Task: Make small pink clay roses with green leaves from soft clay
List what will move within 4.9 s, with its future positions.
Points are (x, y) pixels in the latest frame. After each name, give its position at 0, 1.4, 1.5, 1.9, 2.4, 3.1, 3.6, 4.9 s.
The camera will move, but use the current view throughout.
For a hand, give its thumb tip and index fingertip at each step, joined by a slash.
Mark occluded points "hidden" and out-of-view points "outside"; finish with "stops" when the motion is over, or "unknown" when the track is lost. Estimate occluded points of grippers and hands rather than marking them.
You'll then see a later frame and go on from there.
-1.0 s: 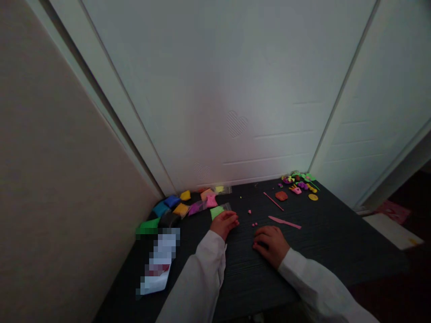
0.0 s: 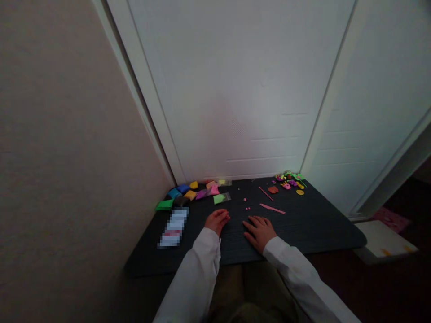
pink clay lump: hidden (226, 214) (225, 214) (225, 214) (226, 215) (225, 214) (227, 215) (240, 201)

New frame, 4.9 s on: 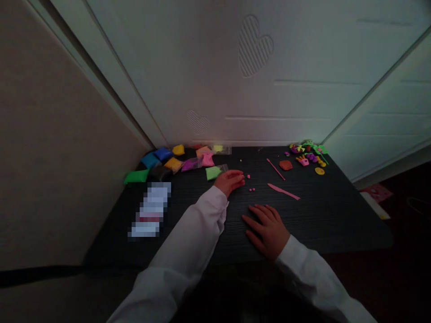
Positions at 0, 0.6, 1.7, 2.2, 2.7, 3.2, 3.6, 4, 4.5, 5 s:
small pink clay ball: (244, 218) (246, 216) (244, 218) (241, 215) (242, 213) (249, 215) (249, 206) (256, 174) (261, 173) (263, 177)
right hand: (251, 233)/(244, 218) (247, 230)/(245, 210) (249, 229)/(243, 217) (247, 229)/(242, 214) (247, 229)/(242, 214) (251, 222)/(248, 210) (253, 207)/(250, 203) (260, 175)/(256, 172) (261, 177)/(264, 173) (267, 172)/(265, 173)

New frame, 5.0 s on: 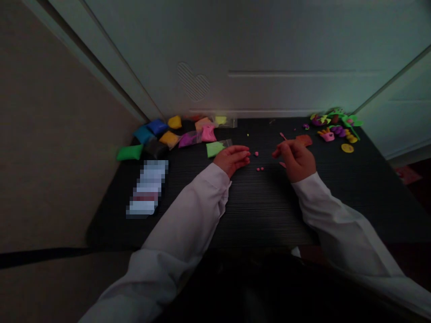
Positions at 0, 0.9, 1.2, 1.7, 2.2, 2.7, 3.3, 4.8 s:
right hand: (282, 147)/(279, 148) (278, 153)/(272, 146) (278, 151)/(275, 138) (273, 153)/(275, 148) (274, 153)/(275, 150) (280, 150)/(274, 150) (273, 152)/(275, 151) (276, 153)/(273, 148)

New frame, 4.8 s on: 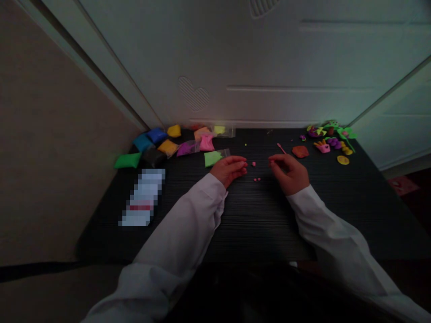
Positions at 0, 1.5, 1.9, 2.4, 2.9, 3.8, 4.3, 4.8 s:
right hand: (272, 165)/(270, 159) (269, 166)/(268, 160) (272, 163)/(273, 167) (275, 162)/(268, 161) (272, 164)/(270, 159) (275, 163)/(270, 170) (272, 164)/(271, 169) (270, 165)/(266, 160)

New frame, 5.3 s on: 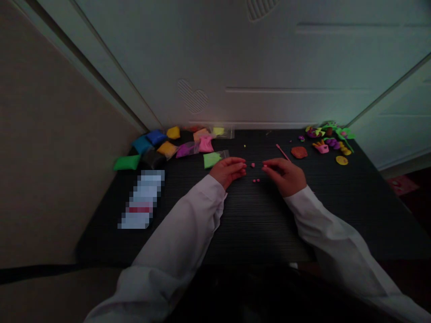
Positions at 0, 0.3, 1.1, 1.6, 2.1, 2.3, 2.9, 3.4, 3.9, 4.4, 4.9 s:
small pink clay ball: (265, 166) (267, 168) (267, 162) (268, 168) (269, 165) (267, 166) (260, 170) (260, 170) (249, 180) stops
right hand: (265, 169)/(263, 164) (265, 169)/(268, 168) (270, 166)/(264, 162) (266, 170)/(267, 167) (269, 166)/(268, 173) (266, 170)/(266, 169) (263, 174)/(257, 169) (262, 174)/(258, 174) (252, 184)/(248, 180) (252, 187)/(248, 179) (273, 164)/(270, 160)

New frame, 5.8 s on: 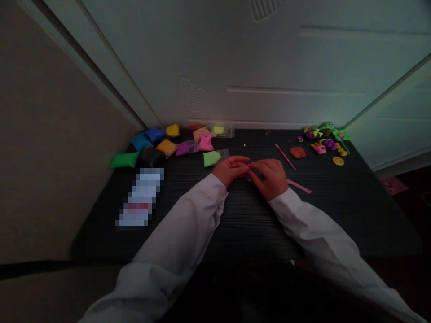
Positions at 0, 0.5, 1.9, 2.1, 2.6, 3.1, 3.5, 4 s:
small pink clay piece: hidden hidden (260, 163) (260, 163) (265, 163) (264, 162) (276, 159) (270, 156)
left hand: (249, 170)/(249, 160) (247, 168)/(245, 161) (247, 166)/(244, 160) (247, 166)/(244, 160) (246, 166)/(244, 159) (246, 165)/(244, 160) (246, 165)/(244, 160) (243, 162)/(245, 159)
right hand: (252, 173)/(249, 168) (251, 172)/(249, 170) (266, 160)/(264, 159) (267, 160)/(266, 159) (265, 162)/(268, 156) (268, 161)/(266, 156) (281, 151)/(277, 162) (276, 154)/(271, 155)

